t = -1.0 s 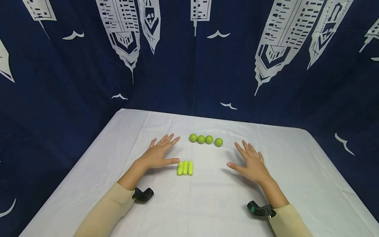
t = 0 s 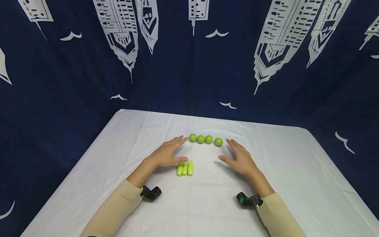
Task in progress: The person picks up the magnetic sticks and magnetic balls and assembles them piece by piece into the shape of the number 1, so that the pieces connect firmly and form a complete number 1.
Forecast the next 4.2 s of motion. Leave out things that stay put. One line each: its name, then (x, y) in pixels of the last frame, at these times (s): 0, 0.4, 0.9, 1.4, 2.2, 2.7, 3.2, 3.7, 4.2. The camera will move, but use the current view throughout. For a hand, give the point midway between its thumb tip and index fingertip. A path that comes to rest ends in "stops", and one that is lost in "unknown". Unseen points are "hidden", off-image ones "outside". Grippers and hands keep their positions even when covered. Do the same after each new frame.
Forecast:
yellow-green magnetic stick: (179, 169) (179, 169) (179, 169) (179, 169) (180, 167) (179, 166) (178, 166) (180, 161) (191, 158)
left hand: (192, 149) (189, 154) (185, 158) (185, 162) (186, 165) (186, 166) (184, 166) (186, 160) (196, 157)
right hand: (227, 148) (224, 142) (222, 140) (222, 141) (223, 141) (223, 141) stops

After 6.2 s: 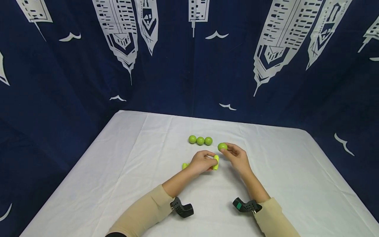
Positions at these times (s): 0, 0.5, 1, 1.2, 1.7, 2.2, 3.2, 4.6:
left hand: (220, 160) (222, 161) (224, 162) (223, 162) (224, 162) (224, 163) (223, 158) (216, 152)
right hand: (226, 147) (227, 148) (225, 151) (225, 151) (224, 152) (224, 152) (224, 156) (225, 156)

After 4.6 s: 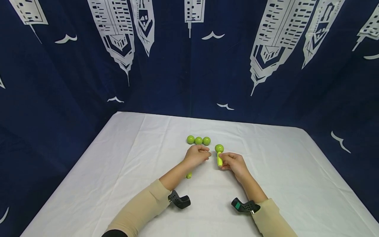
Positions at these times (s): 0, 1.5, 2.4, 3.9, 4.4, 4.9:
green magnetic ball: (207, 141) (207, 141) (207, 140) (211, 155) (214, 163) (217, 169)
left hand: (214, 152) (212, 140) (212, 140) (216, 156) (219, 165) (223, 172)

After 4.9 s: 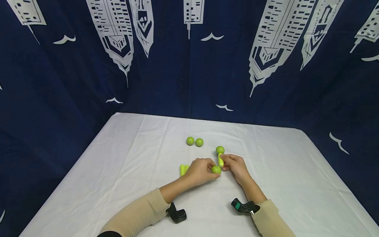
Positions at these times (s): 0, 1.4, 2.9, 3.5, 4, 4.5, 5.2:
yellow-green magnetic stick: (221, 160) (221, 159) (220, 151) stops
green magnetic ball: (216, 170) (221, 170) (220, 159) stops
left hand: (222, 173) (226, 170) (224, 163) (223, 164) (217, 166) (197, 162) (186, 166)

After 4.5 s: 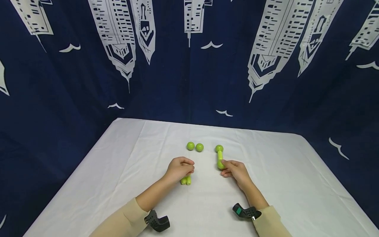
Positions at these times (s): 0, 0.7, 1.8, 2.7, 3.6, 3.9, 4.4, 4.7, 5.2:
yellow-green magnetic stick: (184, 180) (184, 180) (180, 174) (184, 176) (205, 184) (213, 185) (219, 183) (222, 179) (223, 176)
left hand: (197, 166) (187, 171) (184, 176) (189, 173) (210, 180) (218, 182) (224, 179) (225, 176) (227, 173)

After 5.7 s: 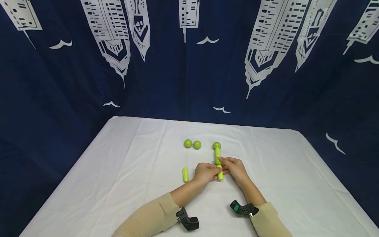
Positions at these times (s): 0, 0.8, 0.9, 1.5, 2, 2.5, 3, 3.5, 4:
left hand: (225, 169) (224, 169) (224, 169) (221, 164) (220, 165) (221, 165) (216, 158) (200, 143) (197, 136)

